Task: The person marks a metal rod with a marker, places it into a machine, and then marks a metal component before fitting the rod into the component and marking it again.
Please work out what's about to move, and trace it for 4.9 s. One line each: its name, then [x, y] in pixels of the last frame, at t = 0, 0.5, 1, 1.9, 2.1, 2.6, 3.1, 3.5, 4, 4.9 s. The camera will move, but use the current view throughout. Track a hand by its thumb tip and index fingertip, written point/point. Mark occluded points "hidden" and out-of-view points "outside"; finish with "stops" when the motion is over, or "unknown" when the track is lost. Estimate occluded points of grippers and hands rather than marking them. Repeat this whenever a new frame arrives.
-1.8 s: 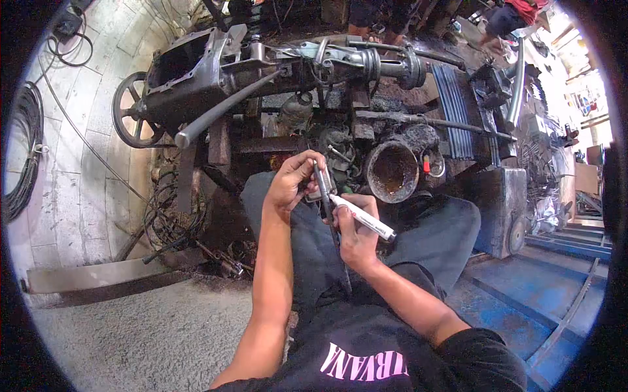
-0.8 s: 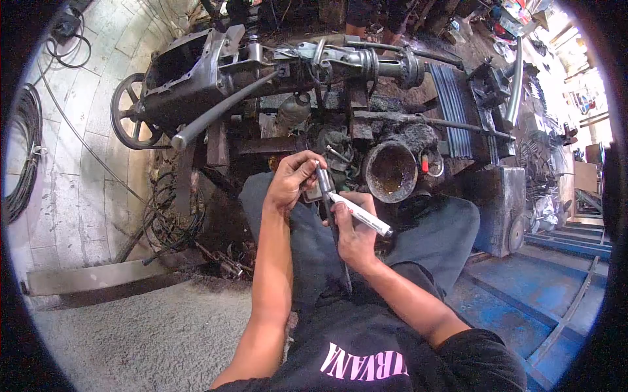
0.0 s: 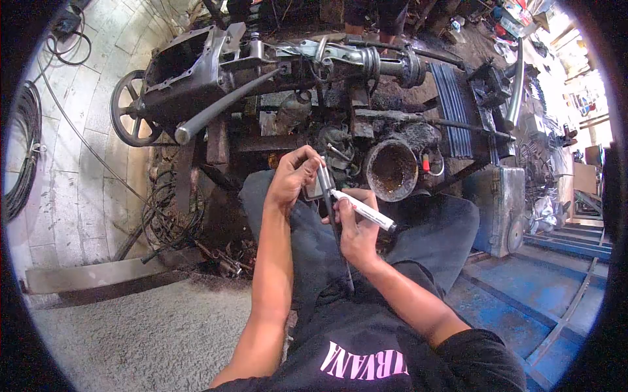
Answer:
white marker pen: [364, 210] [363, 212] [357, 212] [359, 211] [355, 213] [361, 229] [401, 198] [481, 220] [497, 215] [502, 212]
dark metal rod: [334, 224] [335, 224] [334, 225] [334, 226] [335, 227] [334, 229] [374, 188] [464, 191] [487, 210] [497, 177]
left hand: [317, 158]/[319, 166] [318, 159]/[316, 165] [321, 160]/[311, 167] [325, 162]/[308, 168] [324, 160]/[308, 170] [315, 158]/[325, 162] [305, 162]/[317, 153] [399, 204]/[404, 198] [477, 232]/[473, 230] [492, 167]/[489, 168]
right hand: [343, 199]/[343, 192] [341, 201]/[343, 194] [334, 204]/[337, 195] [337, 202]/[338, 194] [333, 204]/[335, 195] [339, 222]/[336, 213] [378, 186]/[372, 174] [464, 198]/[463, 185] [487, 203]/[495, 196] [502, 198]/[504, 196]

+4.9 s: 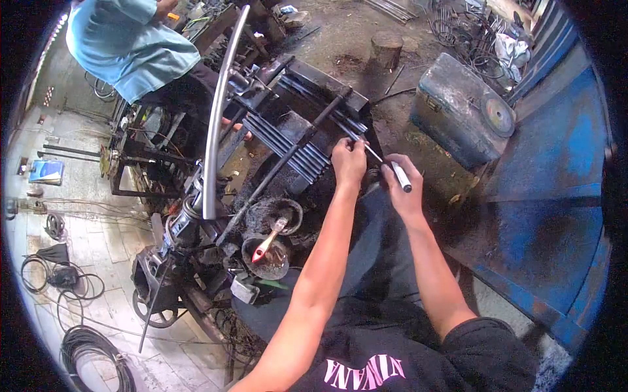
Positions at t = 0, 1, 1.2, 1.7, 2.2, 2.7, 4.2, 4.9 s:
white marker pen: [401, 177] [375, 145] [374, 141] [381, 149] [383, 144] [384, 141] [373, 147] [377, 146]
dark metal rod: [368, 148] [333, 118] hidden hidden hidden hidden hidden hidden
left hand: [359, 140]/[362, 142] [344, 133]/[326, 122] [339, 137]/[325, 124] [338, 137]/[324, 125] [342, 139]/[328, 126] [341, 139]/[328, 127] [343, 145]/[326, 126] [346, 147]/[330, 127]
right hand: [386, 167]/[388, 160] [361, 137]/[374, 133] [354, 133]/[372, 131] [362, 143]/[371, 138] [367, 134]/[374, 129] [366, 131]/[374, 127] [364, 133]/[363, 132] [367, 129]/[359, 131]

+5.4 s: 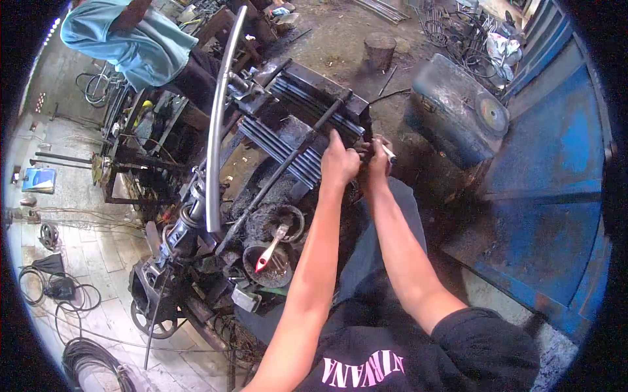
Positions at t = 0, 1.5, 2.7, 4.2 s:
white marker pen: [387, 151] [326, 183] [270, 327] [276, 316]
dark metal rod: hidden [287, 162] [251, 316] [264, 316]
left hand: [347, 150]/[326, 127] [292, 281]/[285, 257] [267, 325]/[259, 316] [226, 280]/[226, 278]
right hand: [379, 136]/[373, 135] [319, 186]/[318, 176] [256, 326]/[249, 320] [272, 323]/[261, 309]

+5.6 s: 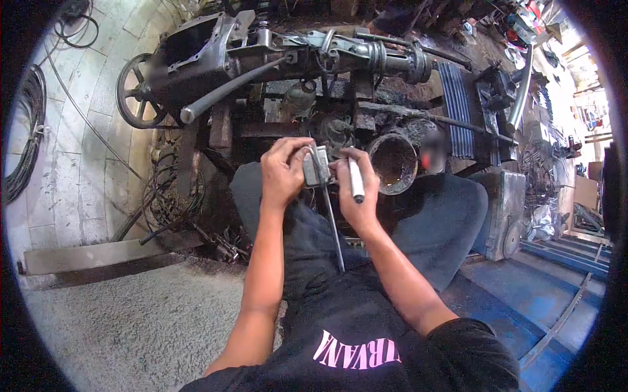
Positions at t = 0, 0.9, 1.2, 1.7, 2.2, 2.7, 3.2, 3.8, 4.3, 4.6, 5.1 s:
white marker pen: [356, 180] [336, 168] [337, 167] [339, 168] [341, 169] [351, 181] [353, 178] [349, 176] [350, 177] [350, 176] [358, 178]
right hand: [339, 162]/[342, 151] [327, 165]/[328, 142] [327, 165]/[326, 142] [326, 167]/[328, 143] [327, 168]/[329, 143] [336, 171]/[336, 158] [331, 173]/[335, 166] [327, 172]/[331, 164] [328, 173]/[333, 166] [331, 172]/[335, 166] [337, 171]/[341, 165]

